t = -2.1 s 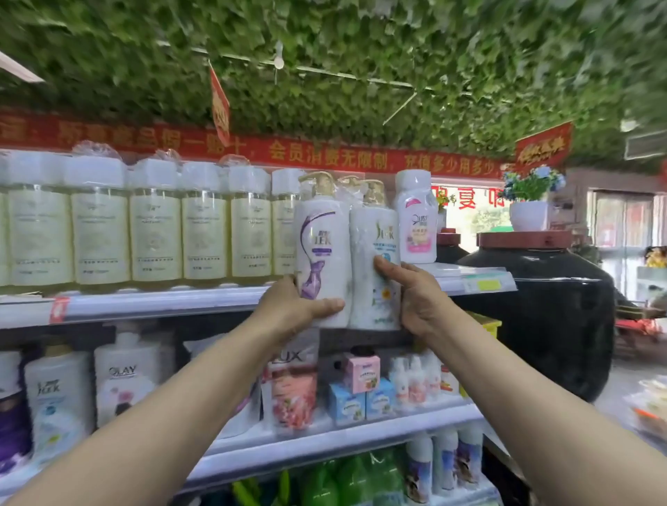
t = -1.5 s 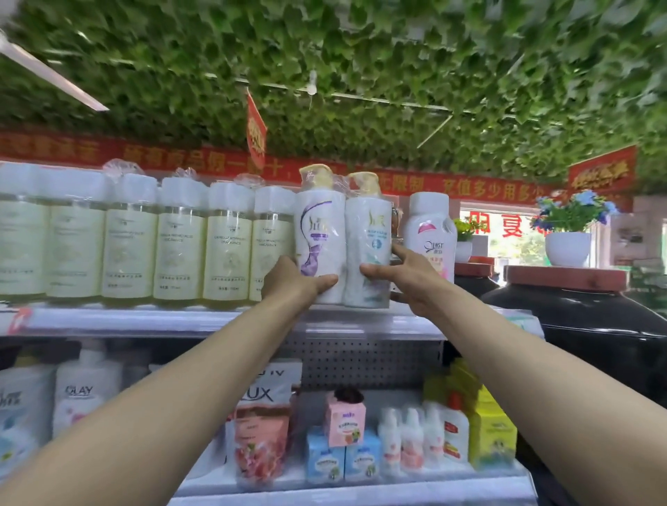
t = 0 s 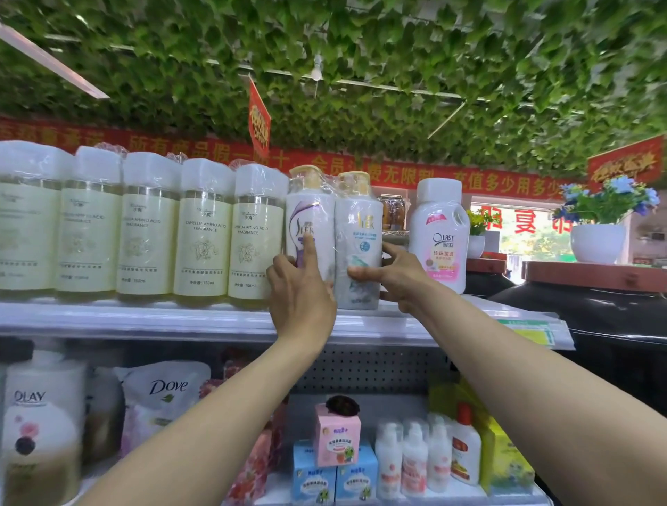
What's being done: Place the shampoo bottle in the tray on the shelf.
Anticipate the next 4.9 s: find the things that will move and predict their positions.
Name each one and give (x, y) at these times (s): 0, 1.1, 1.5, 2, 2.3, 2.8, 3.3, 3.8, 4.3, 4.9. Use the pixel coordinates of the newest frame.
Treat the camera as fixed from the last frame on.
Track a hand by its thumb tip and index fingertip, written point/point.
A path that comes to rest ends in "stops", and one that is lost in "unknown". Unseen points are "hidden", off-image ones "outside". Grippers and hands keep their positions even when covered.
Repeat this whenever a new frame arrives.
left hand: (327, 278)/(303, 230) (342, 270)/(298, 234) (344, 272)/(298, 236) (306, 285)/(285, 261) (205, 316)/(197, 297) outside/(41, 493) outside outside outside outside
right hand: (347, 272)/(360, 249) (339, 271)/(353, 249) (335, 271)/(354, 252) (330, 276)/(350, 266) (260, 308)/(305, 289) outside/(147, 495) outside outside outside outside

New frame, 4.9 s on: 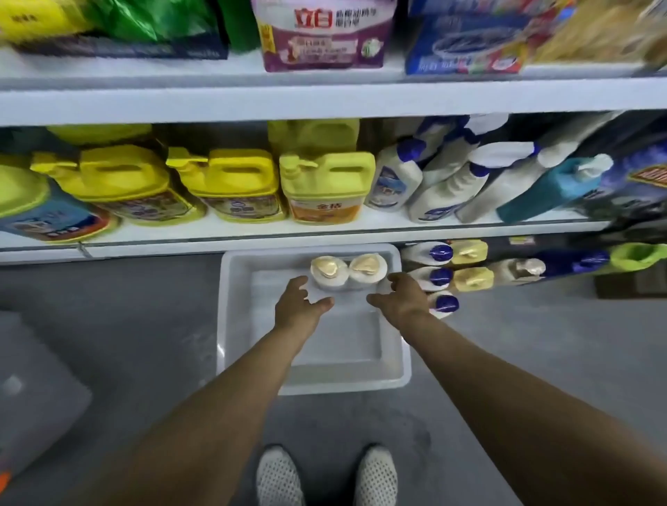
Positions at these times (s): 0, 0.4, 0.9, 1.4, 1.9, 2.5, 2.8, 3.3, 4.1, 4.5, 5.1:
shrink-wrapped twin pack of white Slek bottles with gold pumps: (348, 272) (347, 271) (343, 285) (320, 290) hidden hidden hidden hidden hidden hidden hidden
left hand: (335, 296)/(308, 276) (339, 293)/(319, 262) (332, 306)/(315, 278) (308, 329)/(261, 272) unknown
right hand: (368, 296)/(389, 277) (362, 290)/(380, 254) (356, 303)/(377, 270) (344, 314)/(380, 247) unknown

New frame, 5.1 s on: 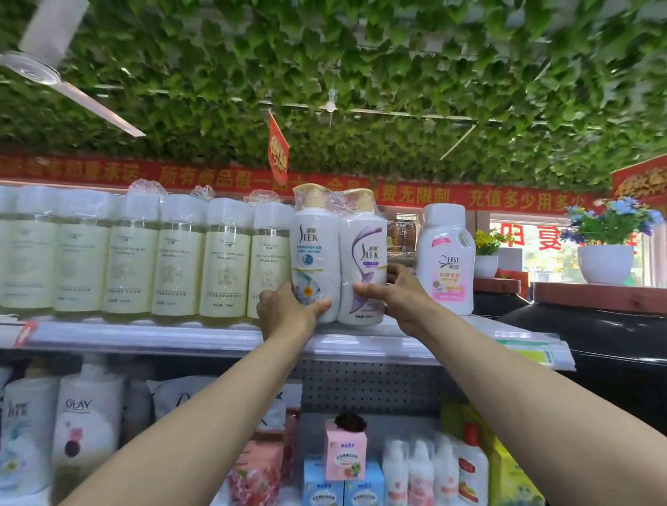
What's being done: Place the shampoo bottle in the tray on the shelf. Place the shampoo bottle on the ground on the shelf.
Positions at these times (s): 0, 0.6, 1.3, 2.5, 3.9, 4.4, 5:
left hand: (331, 295)/(301, 288) (330, 297)/(297, 283) (332, 304)/(298, 290) (329, 331)/(296, 308) outside outside outside
right hand: (351, 291)/(366, 272) (354, 296)/(368, 273) (357, 303)/(372, 278) (356, 316)/(388, 299) outside outside outside

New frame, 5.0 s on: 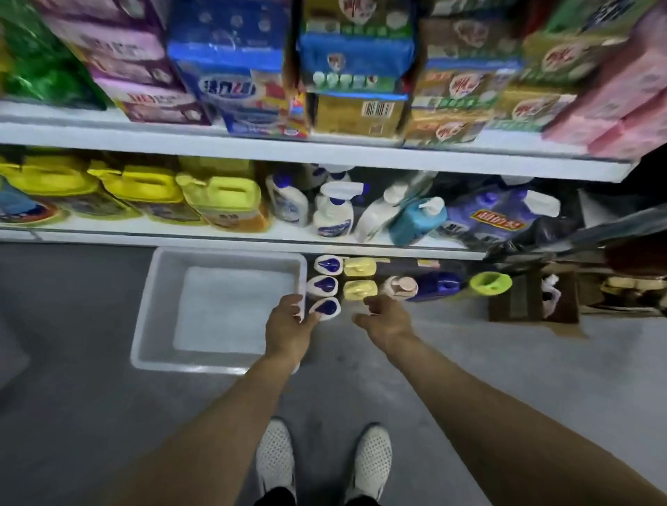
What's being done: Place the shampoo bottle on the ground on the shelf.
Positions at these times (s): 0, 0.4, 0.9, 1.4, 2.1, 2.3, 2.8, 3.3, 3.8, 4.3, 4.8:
white Head & Shoulders bottle with blue pump: (324, 310) (323, 310) (326, 309) (327, 320) (383, 236) hidden hidden hidden hidden hidden hidden
left hand: (319, 312)/(303, 300) (326, 323)/(313, 309) (334, 317)/(319, 298) (335, 330)/(322, 309) (407, 202)/(376, 162) unknown
right hand: (351, 313)/(365, 301) (337, 321)/(347, 303) (332, 314)/(333, 300) (335, 329)/(334, 311) (411, 232)/(406, 190) unknown

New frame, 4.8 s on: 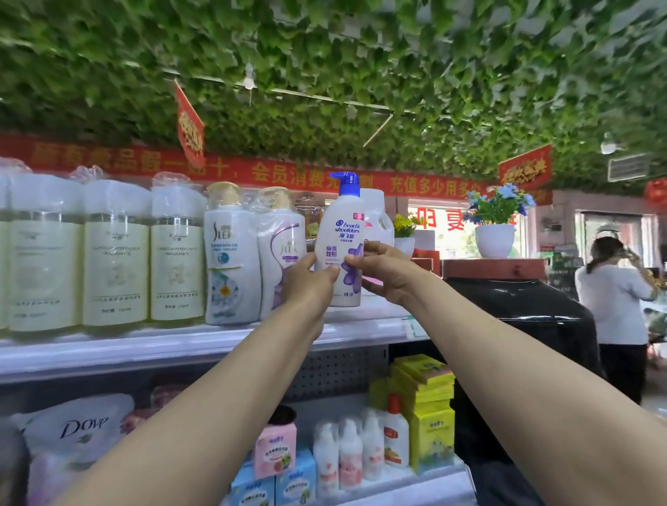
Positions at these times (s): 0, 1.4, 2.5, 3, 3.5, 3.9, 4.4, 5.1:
white Head & Shoulders bottle with blue pump: (340, 243) (324, 256) (326, 262) (326, 262) (326, 262) (326, 262) hidden hidden
left hand: (334, 263)/(325, 251) (336, 267)/(333, 272) (298, 295)/(292, 306) (222, 326)/(229, 339) (150, 436)/(152, 456) outside outside outside
right hand: (343, 262)/(349, 250) (326, 274)/(330, 262) (335, 276)/(340, 267) (299, 302)/(307, 287) (218, 445)/(232, 422) outside outside outside

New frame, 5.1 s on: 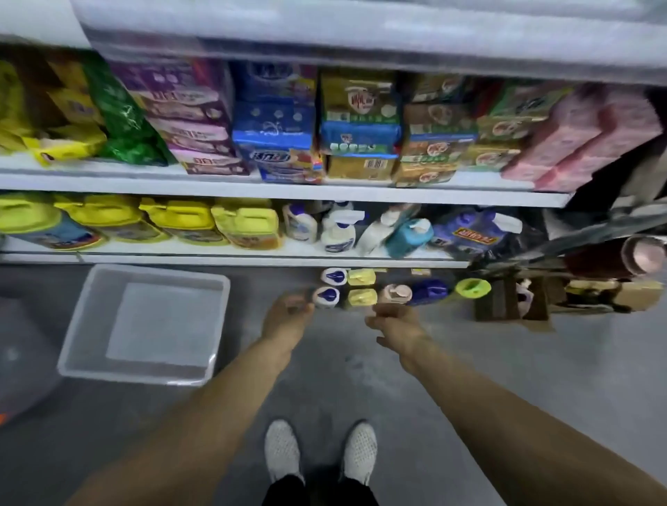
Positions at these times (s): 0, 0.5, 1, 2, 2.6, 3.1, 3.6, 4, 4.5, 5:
white Head & Shoulders bottle with blue pump: (326, 297) (326, 297) (328, 296) (331, 316) (332, 320) (336, 339) (332, 321) (438, 187) hidden hidden
white Head & Shoulders bottle with blue pump: (335, 276) (335, 276) (335, 276) (335, 276) (334, 278) (304, 319) (264, 320) (257, 175) hidden hidden
left hand: (311, 303)/(310, 300) (316, 311)/(308, 298) (326, 310)/(324, 286) (316, 286)/(308, 273) (336, 281)/(332, 277) (312, 328)/(300, 315) (275, 317)/(267, 303) (285, 159)/(272, 154) unknown
right hand: (364, 322)/(371, 311) (338, 316)/(344, 303) (331, 315)/(336, 296) (328, 326)/(334, 313) (330, 332)/(335, 318) (332, 356)/(338, 339) (328, 349)/(342, 320) (436, 254)/(463, 182) unknown

